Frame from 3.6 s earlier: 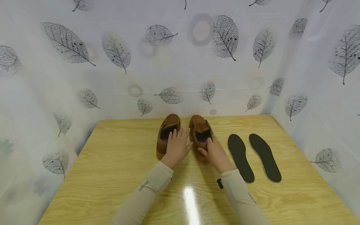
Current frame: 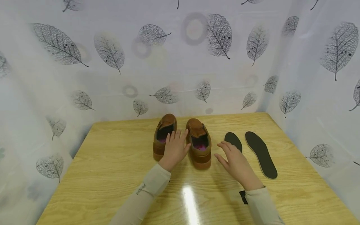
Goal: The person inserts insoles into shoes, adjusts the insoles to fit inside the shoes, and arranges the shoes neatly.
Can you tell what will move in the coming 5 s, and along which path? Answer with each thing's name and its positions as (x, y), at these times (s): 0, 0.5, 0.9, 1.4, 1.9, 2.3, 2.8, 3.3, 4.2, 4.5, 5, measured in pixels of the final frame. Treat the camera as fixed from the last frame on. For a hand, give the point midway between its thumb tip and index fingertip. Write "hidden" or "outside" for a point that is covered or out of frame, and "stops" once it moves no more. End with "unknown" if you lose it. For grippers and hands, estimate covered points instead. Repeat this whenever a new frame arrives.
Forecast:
black insole: (262, 154) (262, 154) (262, 154) (260, 150) (261, 152) (262, 152) (261, 153) (261, 152) (264, 149) (264, 148) (260, 141)
right hand: (217, 151) (238, 147) (248, 147) (261, 158) (263, 167) (263, 167) (263, 168) (264, 166) (266, 161) (265, 160) (264, 152)

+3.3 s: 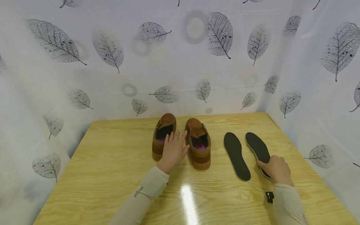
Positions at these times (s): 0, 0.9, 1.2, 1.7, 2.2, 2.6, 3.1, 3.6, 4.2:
black insole: (262, 153) (268, 153) (269, 152) (265, 146) (252, 142) (247, 143) (237, 158) (220, 158) (214, 163)
left hand: (188, 139) (188, 139) (188, 139) (188, 138) (187, 138) (187, 137) (190, 137) (198, 140) (198, 146)
right hand: (263, 167) (266, 162) (265, 161) (264, 152) (256, 149) (251, 146) (239, 147) (230, 152) (223, 154)

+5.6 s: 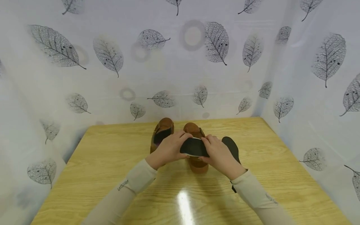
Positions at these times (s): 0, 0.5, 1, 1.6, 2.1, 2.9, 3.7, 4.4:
black insole: (201, 148) (205, 152) (210, 150) (224, 148) (225, 154) (218, 155) (207, 148) (203, 146)
left hand: (190, 148) (191, 150) (186, 142) (192, 136) (198, 139) (196, 134) stops
right hand: (201, 149) (202, 154) (211, 154) (224, 151) (225, 157) (221, 158) (208, 149) (202, 148)

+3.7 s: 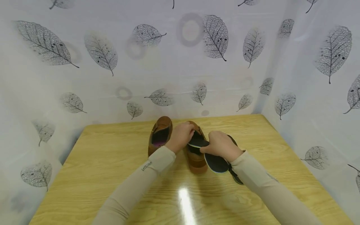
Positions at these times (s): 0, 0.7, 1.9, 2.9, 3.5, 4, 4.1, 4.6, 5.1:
black insole: (206, 149) (202, 147) (196, 148) (197, 147) (196, 144) (195, 143) stops
right hand: (206, 149) (201, 149) (194, 141) (196, 164) (198, 157) (198, 153) (198, 152) (196, 149) (196, 147)

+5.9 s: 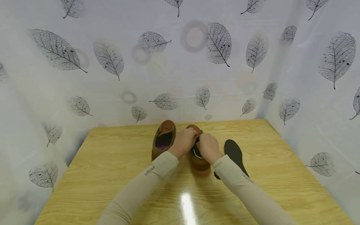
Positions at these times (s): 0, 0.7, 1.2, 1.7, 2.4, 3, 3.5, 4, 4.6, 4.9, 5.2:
left hand: (197, 137) (197, 137) (196, 137) (196, 137) (196, 138) (197, 137) (197, 138) (196, 138) (183, 134) (163, 136) (159, 143)
right hand: (200, 145) (197, 158) (198, 156) (198, 152) (199, 152) (202, 153) (203, 151) unknown

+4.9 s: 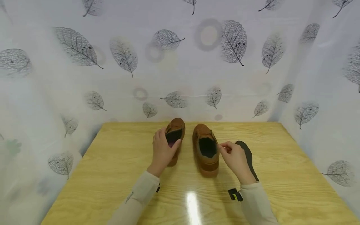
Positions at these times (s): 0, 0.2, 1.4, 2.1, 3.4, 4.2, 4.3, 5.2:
brown leather shoe: (174, 139) (173, 140) (174, 142) (175, 147) stops
left hand: (173, 133) (169, 141) (172, 153) (173, 159) (174, 164) (174, 152) (175, 151) (204, 161)
right hand: (219, 147) (218, 148) (219, 152) (220, 153) (223, 157) (234, 168) (235, 169) (242, 168)

